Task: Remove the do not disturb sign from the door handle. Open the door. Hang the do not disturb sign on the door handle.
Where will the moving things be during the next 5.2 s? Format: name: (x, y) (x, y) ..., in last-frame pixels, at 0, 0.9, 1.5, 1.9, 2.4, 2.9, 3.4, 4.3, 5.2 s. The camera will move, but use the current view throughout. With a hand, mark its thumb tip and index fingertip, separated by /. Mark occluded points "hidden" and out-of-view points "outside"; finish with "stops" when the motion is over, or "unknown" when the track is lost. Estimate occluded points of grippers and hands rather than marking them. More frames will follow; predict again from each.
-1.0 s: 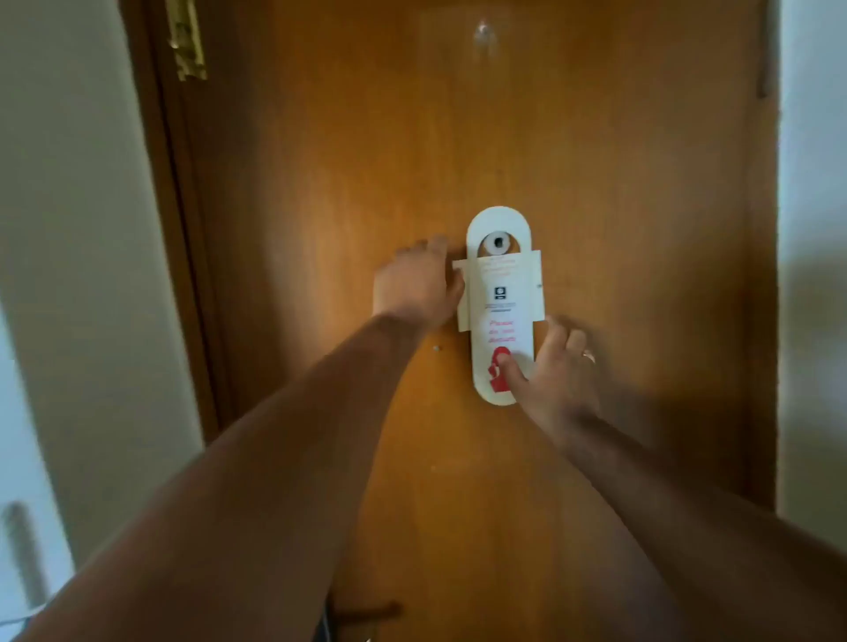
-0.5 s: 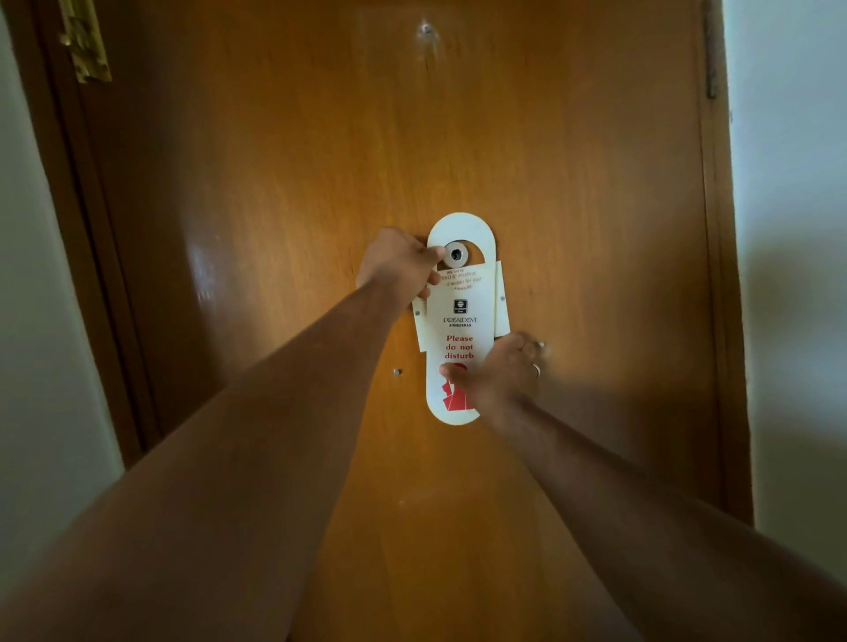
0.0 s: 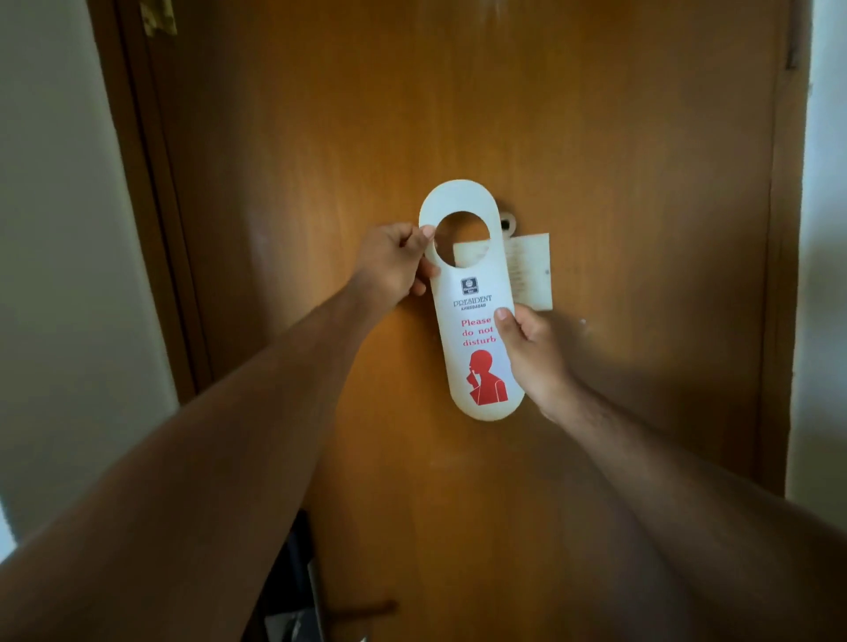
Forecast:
white do not disturb sign: (472, 302) (363, 499) (380, 597) outside hidden hidden hidden hidden hidden
brown wooden door: (490, 443) (454, 423) (477, 463) (448, 493) outside outside hidden hidden hidden
left hand: (429, 225)/(434, 251) outside outside outside unknown
right hand: (497, 311)/(483, 317) (389, 522)/(383, 522) outside/(411, 630) outside unknown

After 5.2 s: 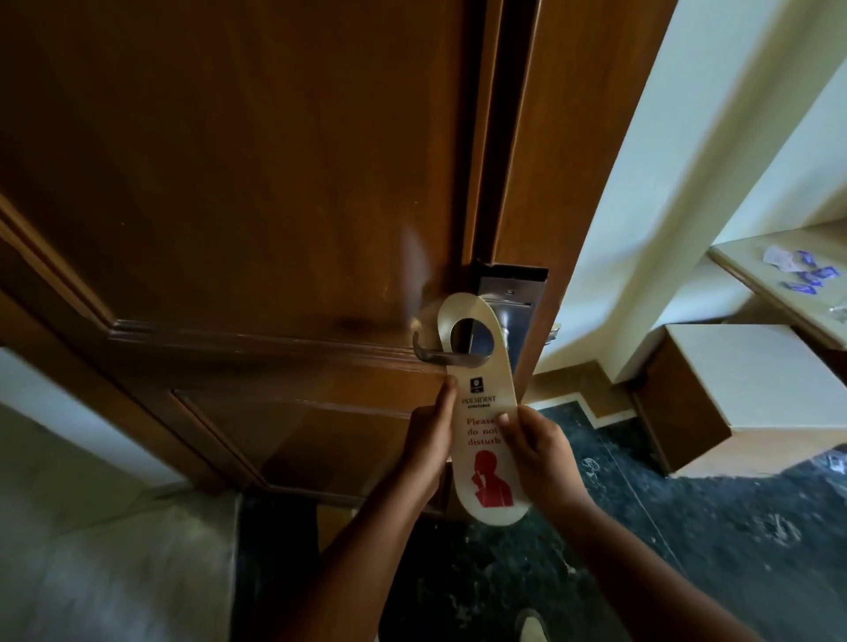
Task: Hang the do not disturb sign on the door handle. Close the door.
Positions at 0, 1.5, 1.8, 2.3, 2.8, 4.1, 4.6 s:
white do not disturb sign: (480, 408) (493, 380) (493, 380) (493, 380) (493, 380) hidden hidden
brown wooden door: (311, 232) (311, 232) (285, 189) (258, 175) (321, 237) outside hidden
left hand: (451, 378)/(471, 419) (418, 393)/(407, 375) (485, 360)/(462, 359) (505, 359)/(464, 378) (487, 448)/(447, 471) unknown
right hand: (501, 417)/(491, 424) (548, 397)/(549, 386) (542, 262)/(530, 240) (488, 236)/(448, 163) (475, 336)/(423, 250) outside outside

